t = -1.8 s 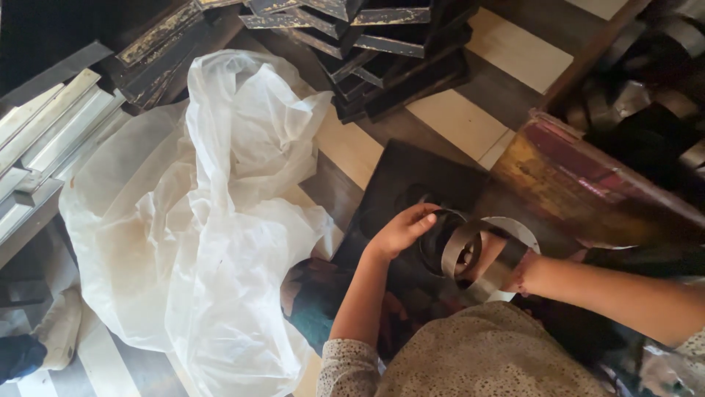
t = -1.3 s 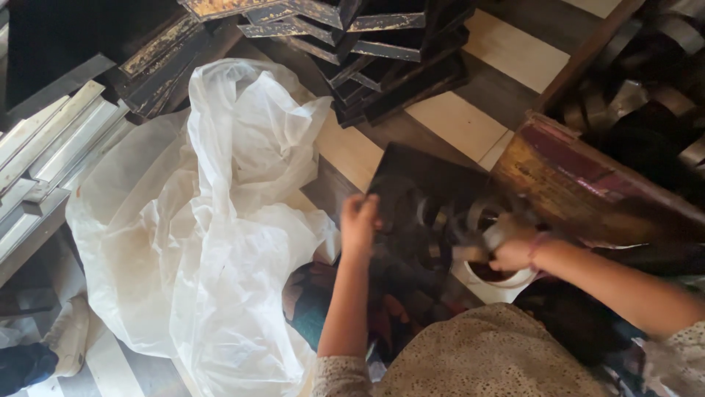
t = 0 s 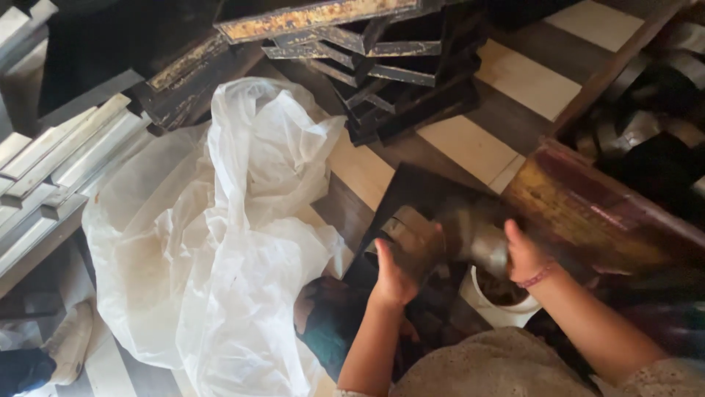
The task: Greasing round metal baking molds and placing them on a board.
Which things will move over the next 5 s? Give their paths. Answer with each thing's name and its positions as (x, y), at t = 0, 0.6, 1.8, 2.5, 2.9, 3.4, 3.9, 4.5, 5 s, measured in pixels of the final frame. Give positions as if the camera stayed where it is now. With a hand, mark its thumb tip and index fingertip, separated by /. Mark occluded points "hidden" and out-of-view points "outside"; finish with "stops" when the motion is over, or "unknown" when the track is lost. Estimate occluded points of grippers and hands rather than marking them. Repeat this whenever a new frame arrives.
bunch of round metal ring molds: (443, 240) (454, 234) (446, 263) (448, 245) (453, 257) (438, 249) (445, 247) (420, 240) (431, 230)
left hand: (374, 236)/(426, 225) (386, 245)/(436, 236) (390, 252)/(422, 250) (406, 270)/(432, 263) (404, 279)/(442, 260) (414, 261)/(449, 248) (461, 272)/(448, 236) (439, 254)/(426, 232) (432, 243)/(424, 238)
right hand: (514, 215)/(469, 224) (531, 233)/(485, 224) (516, 242)/(479, 228) (522, 251)/(477, 239) (511, 243)/(485, 240) (503, 246)/(463, 234) (457, 239)/(436, 226) (436, 256)/(443, 249) (436, 261)/(442, 262)

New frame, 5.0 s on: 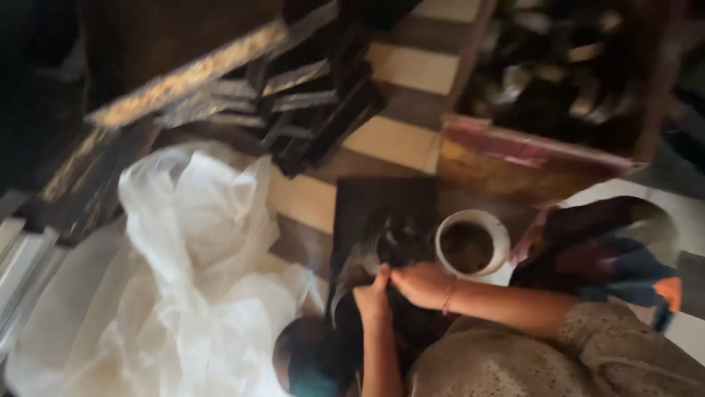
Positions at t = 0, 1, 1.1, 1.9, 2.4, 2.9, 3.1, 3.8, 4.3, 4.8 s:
bunch of round metal ring molds: (383, 254) (375, 255) (373, 255) (367, 256) (367, 257) (369, 267) (369, 264) (374, 257) (375, 256) (386, 261)
left hand: (388, 266)/(381, 263) (388, 262)/(366, 254) (383, 264)/(362, 255) (381, 264)/(369, 265) (387, 270)/(374, 275) (376, 276)/(363, 263) (375, 274)/(363, 262) (383, 274)/(370, 259) (390, 275)/(371, 261) (388, 278)/(374, 265)
right hand: (396, 283)/(403, 280) (404, 284)/(403, 278) (405, 287)/(399, 281) (404, 283)/(401, 279) (422, 287)/(421, 284) (429, 281)/(422, 277) (410, 281)/(415, 274) (392, 279)/(386, 268) (394, 278)/(402, 272) (422, 285)/(420, 279)

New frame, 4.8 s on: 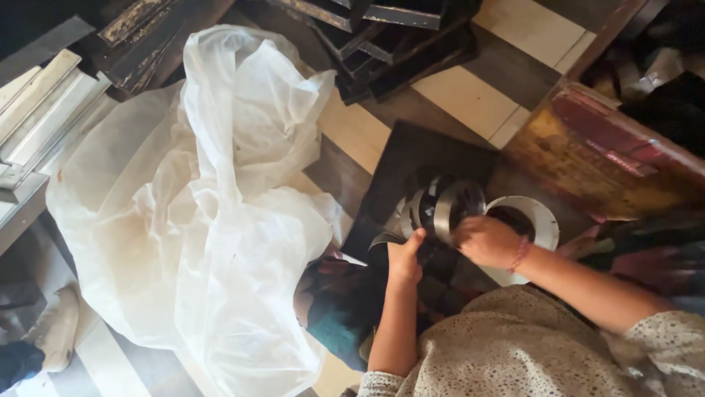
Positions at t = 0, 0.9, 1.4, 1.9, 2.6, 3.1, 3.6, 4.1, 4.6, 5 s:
bunch of round metal ring molds: (427, 214) (399, 221) (405, 223) (406, 225) (407, 226) (419, 228) (420, 223) (413, 219) (407, 227) (404, 225)
round metal ring mold: hidden (477, 242) (501, 251) (500, 255) (490, 258) (503, 262) (546, 294) (528, 274) (510, 251) (497, 245)
left hand: (426, 231)/(412, 214) (426, 235)/(406, 216) (433, 251)/(414, 231) (435, 258)/(419, 239) (437, 254)/(423, 236) (452, 256)/(439, 238) (429, 246)/(417, 229) (427, 236)/(407, 218) stops
right hand: (458, 248)/(458, 242) (443, 251)/(441, 249) (450, 251)/(443, 248) (450, 254)/(454, 250) (448, 250)/(437, 240) (461, 264)/(454, 253) (488, 295)/(499, 279) (492, 268)/(477, 257) (460, 249)/(453, 244) (463, 257)/(451, 249)

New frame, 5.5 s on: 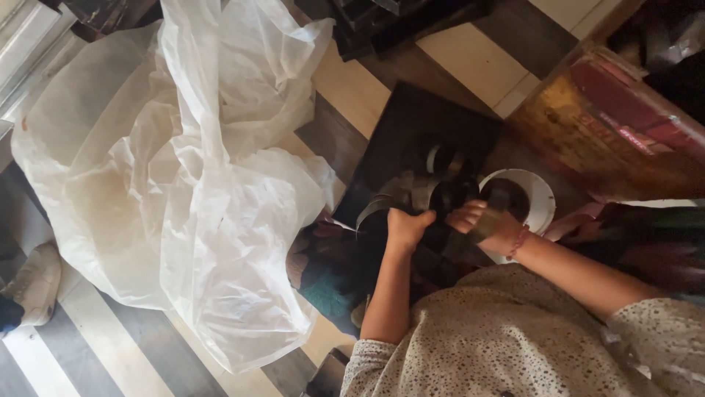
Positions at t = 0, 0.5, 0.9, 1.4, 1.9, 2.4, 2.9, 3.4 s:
bunch of round metal ring molds: (408, 198) (389, 198) (392, 187) (405, 188) (409, 191) (414, 187) (414, 192) (414, 193)
round metal ring mold: (492, 217) (467, 198) hidden hidden hidden hidden hidden hidden
left hand: (431, 211)/(415, 189) (390, 191)/(374, 185) (388, 193)/(378, 183) (401, 193)/(395, 181) (411, 193)/(402, 180) (414, 197)/(405, 184) (428, 203)/(414, 184) (416, 198)/(415, 194)
right hand: (461, 227)/(449, 222) (434, 219)/(441, 218) (429, 211)/(438, 187) (430, 223)/(436, 216) (434, 227)/(444, 223) (433, 232)/(444, 227) (431, 233)/(439, 239) (443, 216)/(437, 204)

